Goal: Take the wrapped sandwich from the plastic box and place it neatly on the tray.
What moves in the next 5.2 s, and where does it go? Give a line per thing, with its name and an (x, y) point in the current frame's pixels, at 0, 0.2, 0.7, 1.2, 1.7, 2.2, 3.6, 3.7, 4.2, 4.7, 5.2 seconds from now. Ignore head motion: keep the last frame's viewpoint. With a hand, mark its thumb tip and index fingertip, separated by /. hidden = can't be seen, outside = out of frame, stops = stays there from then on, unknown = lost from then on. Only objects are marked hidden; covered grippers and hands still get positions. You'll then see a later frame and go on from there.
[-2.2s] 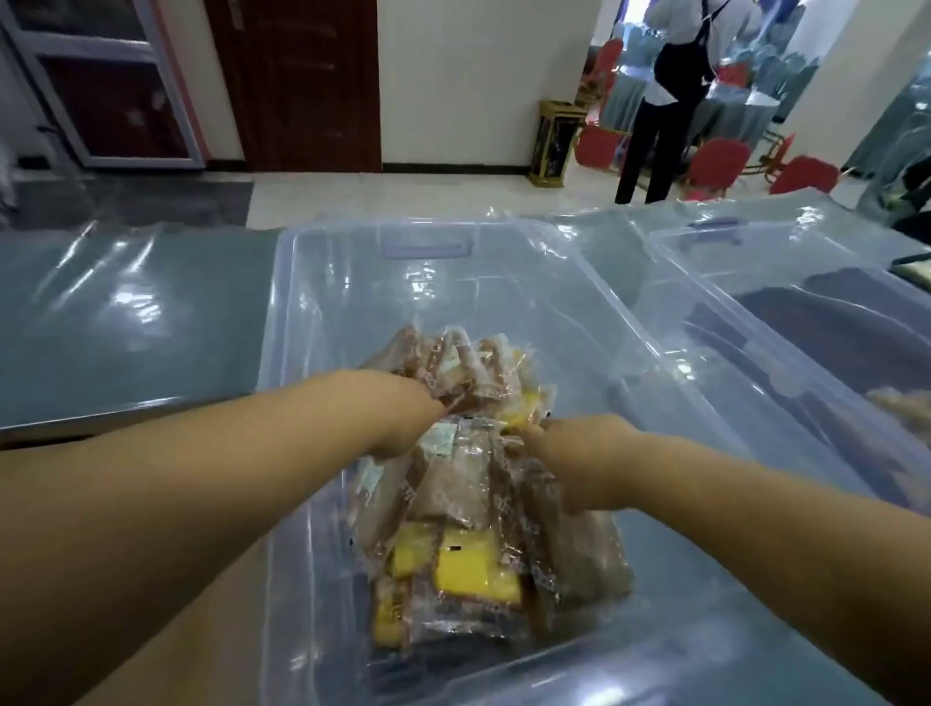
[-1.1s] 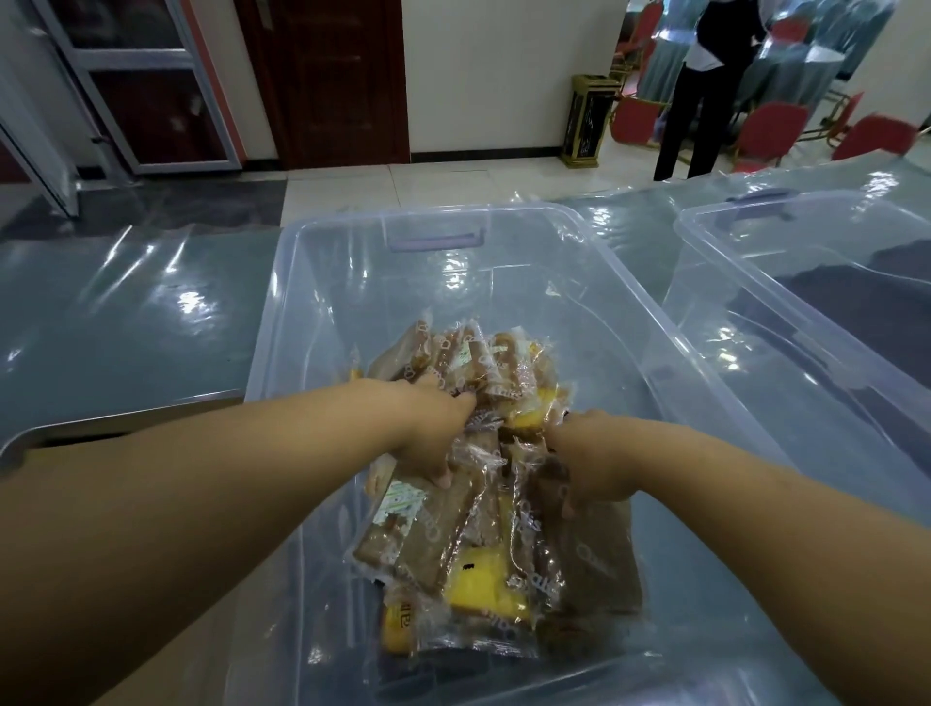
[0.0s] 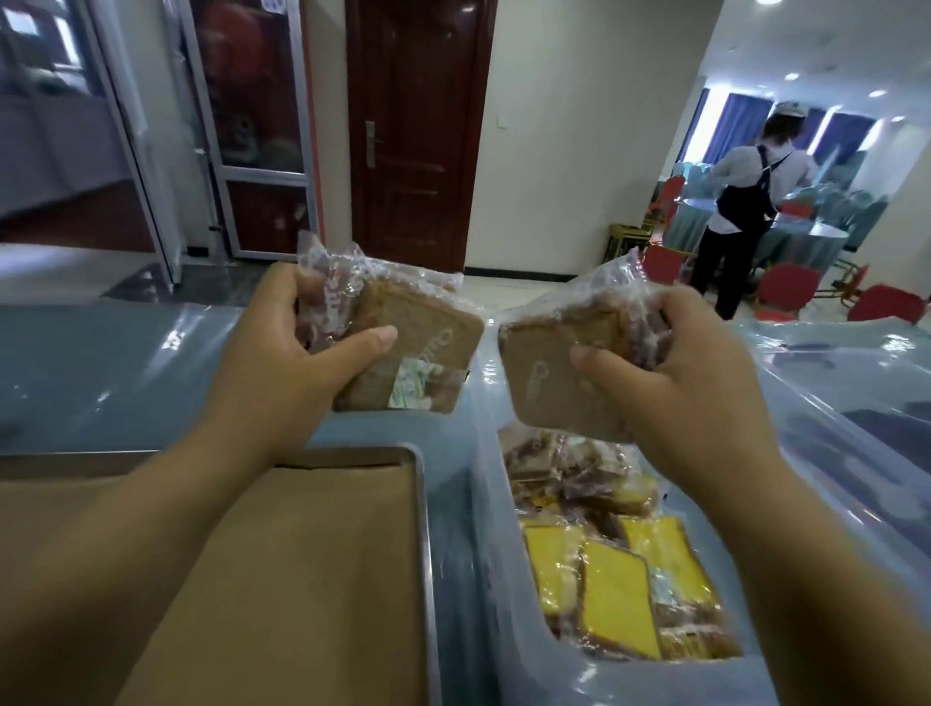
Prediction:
bunch of wrapped brown sandwiches: (400, 342) (226, 402) (254, 469) (329, 468) (342, 483) (350, 470) hidden hidden (363, 474) stops
bunch of wrapped brown sandwiches: (575, 364) (383, 407) (324, 493) (367, 465) (384, 487) (394, 469) hidden hidden (397, 466) stops
bunch of wrapped brown sandwiches: hidden hidden hidden hidden hidden hidden hidden hidden (540, 426) (550, 441) (568, 367)
bunch of wrapped brown sandwiches: (582, 463) (582, 463) (582, 463) (582, 463) (582, 463) (582, 463) (582, 463) (582, 463) (583, 438) (595, 439) (657, 367)
left hand: (392, 330)/(349, 298) (230, 389)/(194, 350) (280, 482)/(251, 457) (343, 505)/(322, 473) (351, 534)/(346, 501) (363, 520)/(360, 477) (594, 459)/(583, 435) (577, 463)/(571, 436) (550, 502)/(558, 416) (559, 451)/(552, 418) (575, 352)/(578, 325)
right hand: (572, 343)/(617, 330) (382, 382)/(420, 363) (329, 472)/(354, 453) (362, 488)/(379, 470) (373, 528)/(400, 480) (388, 505)/(421, 468) (644, 446)/(645, 422) (634, 444)/(641, 428) (579, 444)/(601, 430) (599, 431)/(602, 442) (670, 351)/(664, 337)

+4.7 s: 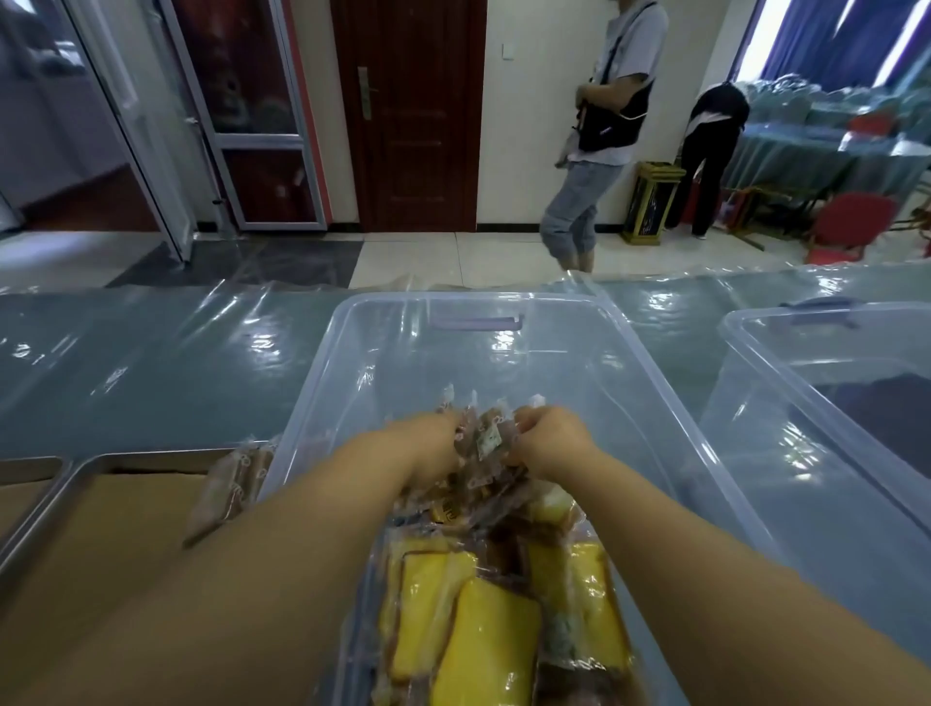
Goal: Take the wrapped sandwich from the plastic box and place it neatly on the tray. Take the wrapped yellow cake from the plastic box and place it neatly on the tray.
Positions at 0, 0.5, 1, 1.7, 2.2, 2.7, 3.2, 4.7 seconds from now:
bunch of wrapped brown sandwiches: (460, 441) (414, 358) (77, 463) (130, 477) (190, 498) (181, 488) (126, 489) (124, 503)
bunch of wrapped brown sandwiches: (498, 444) (511, 362) (30, 441) (150, 483) (212, 495) (221, 492) (145, 502) (169, 497)
bunch of wrapped yellow cakes: (489, 645) (489, 645) hidden hidden hidden hidden hidden (488, 669)
left hand: (456, 458)/(459, 414) (363, 352)/(378, 309) outside (28, 506)/(17, 442) (128, 547)/(136, 478) (138, 532)/(142, 472) (17, 593)/(40, 554) (497, 643)/(509, 559)
right hand: (506, 432)/(513, 444) (536, 339)/(537, 316) outside (117, 486)/(142, 465) (157, 545)/(176, 485) (185, 525)/(192, 484) (77, 579)/(104, 534) (571, 552)/(560, 508)

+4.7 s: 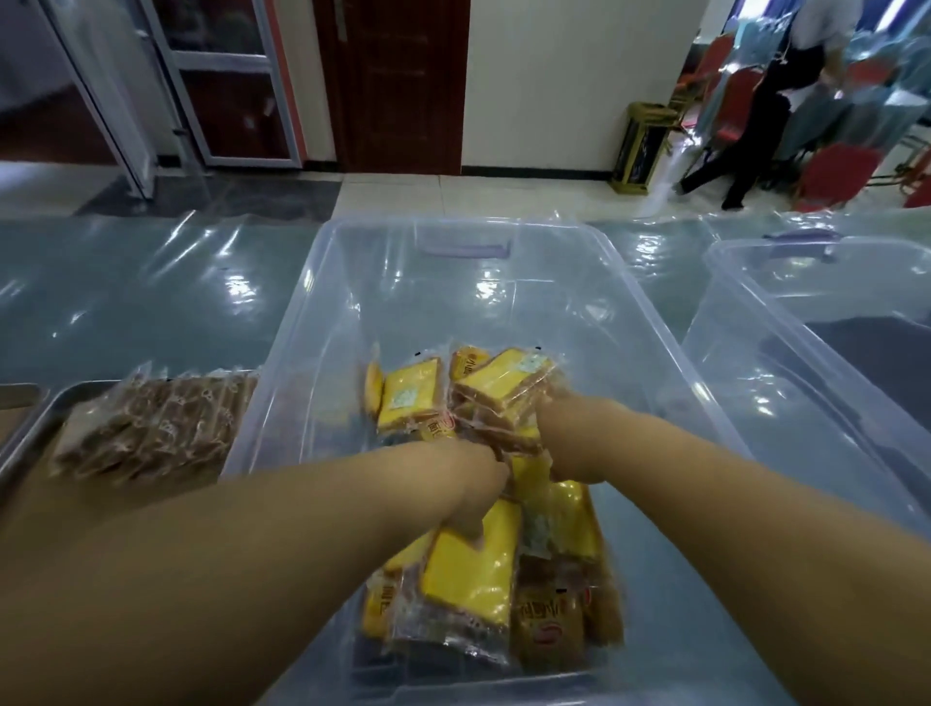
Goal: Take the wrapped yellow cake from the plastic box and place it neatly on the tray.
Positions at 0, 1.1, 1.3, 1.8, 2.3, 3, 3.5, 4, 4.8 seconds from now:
bunch of wrapped yellow cakes: (473, 565) (418, 565) (417, 519) (423, 413) (412, 417) (371, 332) outside outside outside
bunch of wrapped yellow cakes: (556, 509) (543, 498) (536, 457) (510, 394) (501, 398) (498, 297) outside outside outside
left hand: (481, 540)/(493, 472) (415, 552)/(430, 471) (417, 512)/(437, 444) (422, 417)/(425, 374) (416, 417)/(419, 371) (369, 344)/(338, 310) outside outside outside
right hand: (552, 462)/(542, 425) (533, 469)/(550, 442) (532, 424)/(544, 402) (501, 356)/(531, 348) (501, 372)/(529, 361) (513, 274)/(535, 239) outside outside outside

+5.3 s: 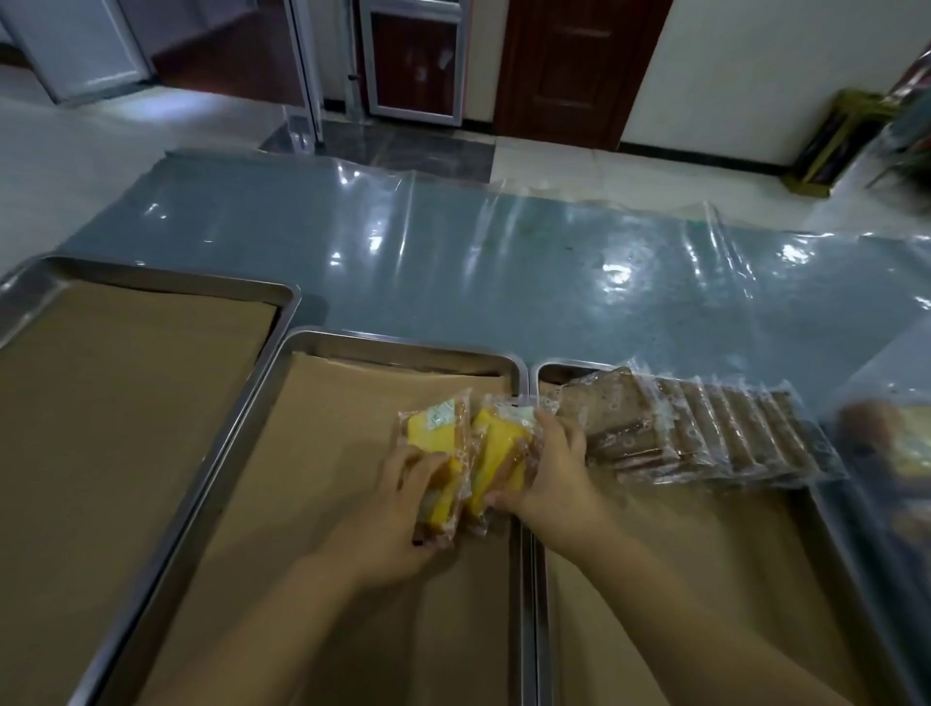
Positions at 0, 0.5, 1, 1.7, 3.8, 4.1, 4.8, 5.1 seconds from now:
bunch of wrapped yellow cakes: (436, 459) (447, 409) (443, 396) (435, 398) stops
bunch of wrapped yellow cakes: (499, 459) (502, 419) (503, 409) (502, 395) stops
bunch of wrapped yellow cakes: hidden hidden hidden hidden hidden (910, 573) (896, 454) (875, 459)
left hand: (452, 538)/(445, 453) (463, 472)/(458, 405) (461, 468)/(453, 394) (588, 584)/(579, 526) unknown
right hand: (478, 497)/(526, 405) (507, 421)/(532, 382) (522, 416)/(531, 382) (711, 596)/(705, 532) unknown

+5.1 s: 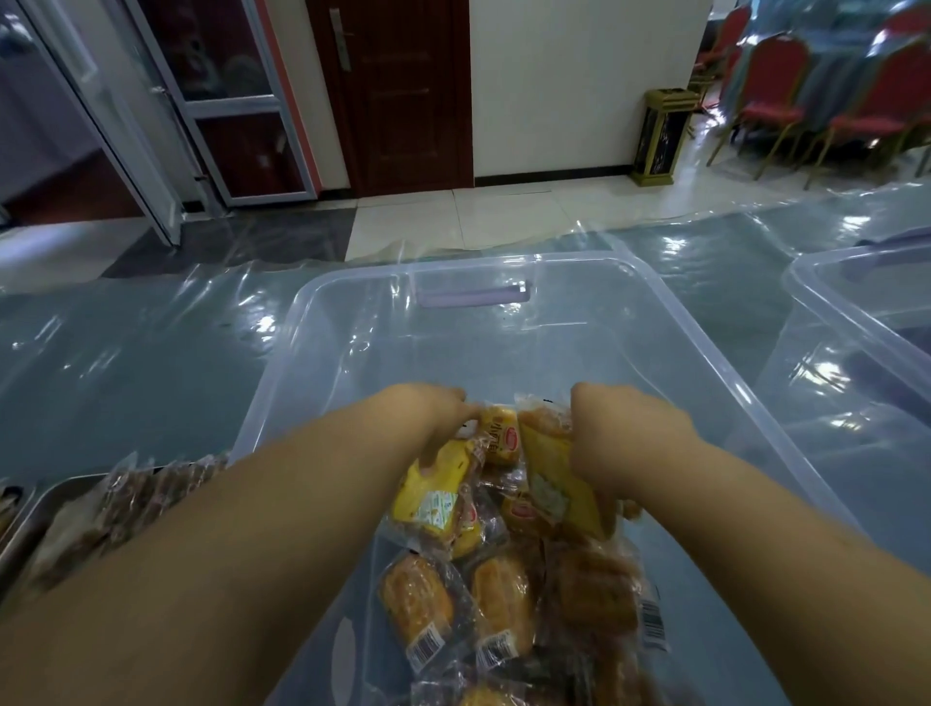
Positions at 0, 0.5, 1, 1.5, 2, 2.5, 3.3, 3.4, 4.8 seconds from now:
bunch of wrapped yellow cakes: (433, 491) (427, 489) (383, 379) hidden hidden outside outside outside outside
bunch of wrapped yellow cakes: (560, 477) (565, 474) (591, 397) outside outside outside outside outside outside
left hand: (423, 470)/(476, 410) (418, 463)/(445, 416) (402, 367)/(352, 272) unknown
right hand: (603, 437)/(590, 436) (602, 436)/(596, 433) (615, 372)/(640, 329) outside outside outside outside outside outside

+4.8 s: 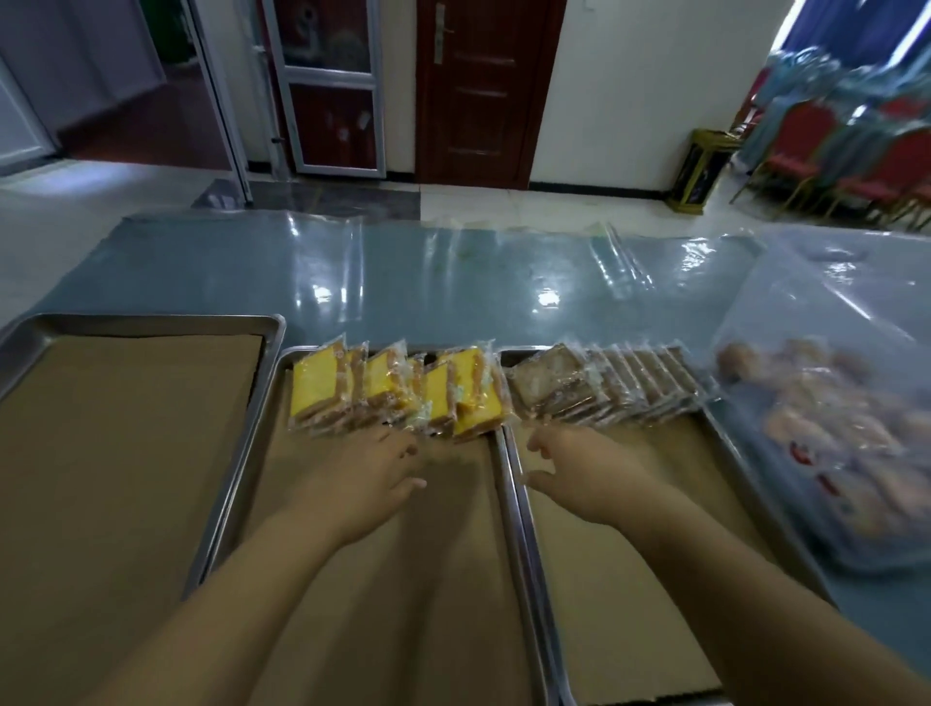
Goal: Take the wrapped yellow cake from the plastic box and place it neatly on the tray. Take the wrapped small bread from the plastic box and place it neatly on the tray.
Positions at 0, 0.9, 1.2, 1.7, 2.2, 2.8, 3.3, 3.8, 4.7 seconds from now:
bunch of wrapped small breads: (876, 436) (876, 436) (876, 436) (876, 436) (878, 426) (852, 476) (844, 468) (836, 460) (916, 295)
bunch of wrapped small breads: outside outside outside outside (926, 432) outside outside outside outside
left hand: (429, 471)/(423, 442) outside outside outside outside/(909, 458) (879, 454)/(874, 433) unknown
right hand: (517, 469)/(524, 439) outside outside outside outside/(916, 431) outside unknown

